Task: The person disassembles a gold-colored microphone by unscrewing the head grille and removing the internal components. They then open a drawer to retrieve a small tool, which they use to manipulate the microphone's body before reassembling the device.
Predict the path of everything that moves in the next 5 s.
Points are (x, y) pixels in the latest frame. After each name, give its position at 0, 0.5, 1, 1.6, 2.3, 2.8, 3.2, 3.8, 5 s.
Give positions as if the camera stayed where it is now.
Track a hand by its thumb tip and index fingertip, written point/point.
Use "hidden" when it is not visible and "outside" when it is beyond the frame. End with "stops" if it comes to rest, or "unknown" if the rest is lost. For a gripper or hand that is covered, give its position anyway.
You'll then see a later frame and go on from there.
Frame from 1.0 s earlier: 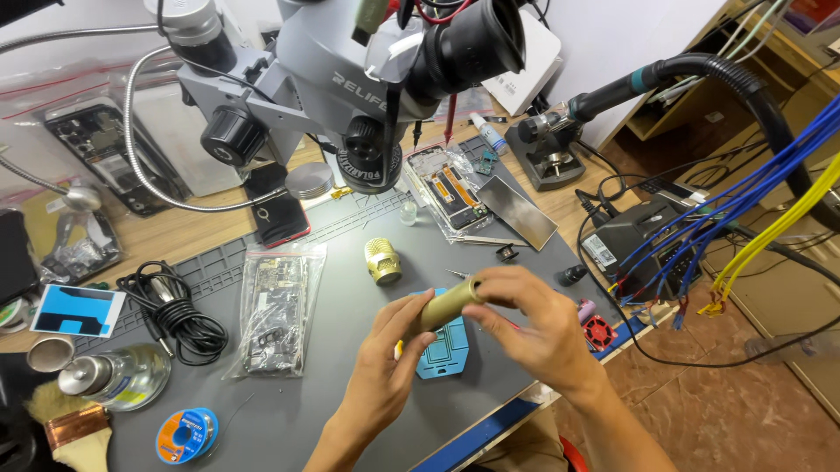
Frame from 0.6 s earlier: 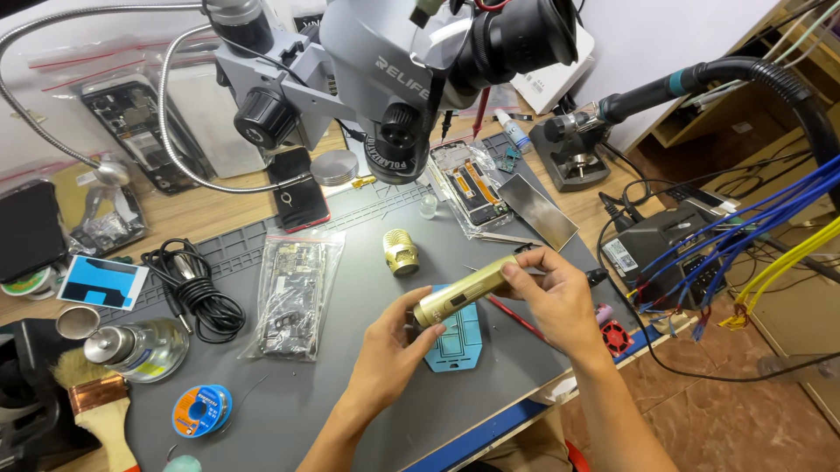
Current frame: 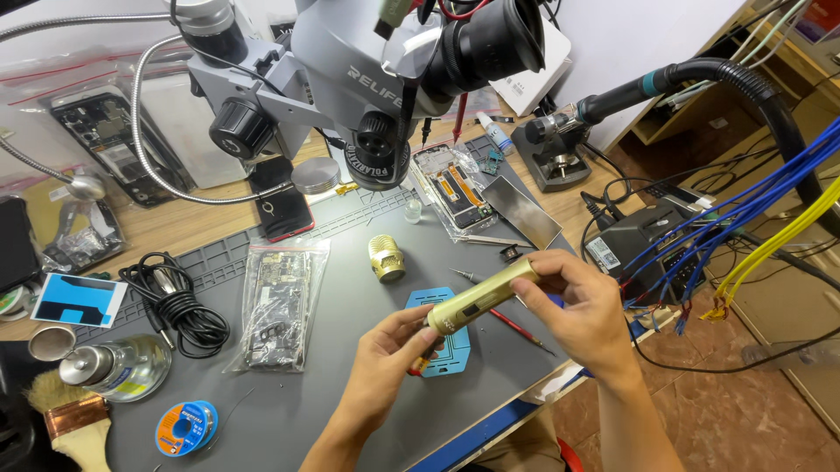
gold microphone body with wired capsule: (480, 296) (479, 298) (476, 301) (480, 300) (484, 304) (479, 310) (446, 273) (447, 273) (484, 266)
left hand: (431, 332)/(436, 310) (424, 338)/(428, 334) (434, 347)/(430, 330) (419, 332)/(425, 332) (435, 353)/(429, 346) (437, 360)/(448, 342) (425, 337)/(422, 309) (427, 341)/(419, 306) (353, 353)/(337, 321)
right hand: (518, 285)/(523, 279) (518, 274)/(523, 264) (518, 265)/(531, 247) (529, 264)/(529, 244) (530, 260)/(519, 241) (521, 259)/(502, 241) (436, 354)/(443, 288) (447, 342)/(430, 307) (510, 288)/(472, 298)

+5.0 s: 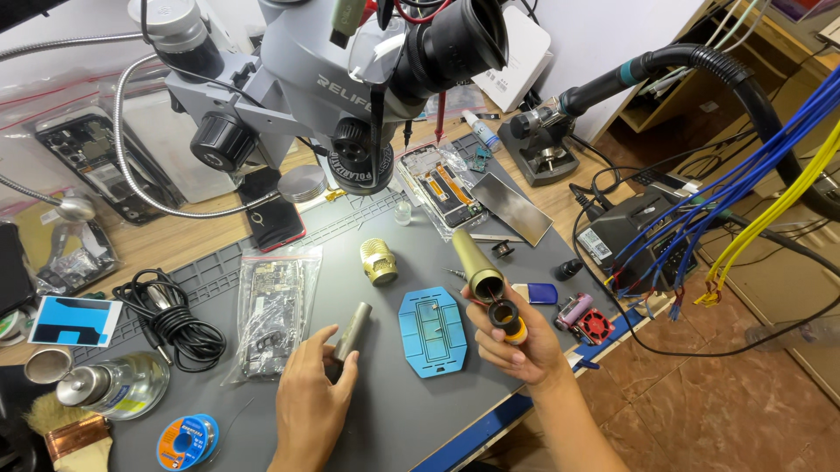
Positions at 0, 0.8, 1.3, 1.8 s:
gold microphone body with wired capsule: (476, 265) (445, 297) (413, 296) (418, 297)
left hand: (352, 359)/(335, 328) (403, 308)/(404, 283) (390, 291)/(377, 250) (381, 292)/(373, 284)
right hand: (503, 286)/(466, 298) (457, 337)/(434, 333) (451, 355)/(453, 323) (467, 332)/(472, 295)

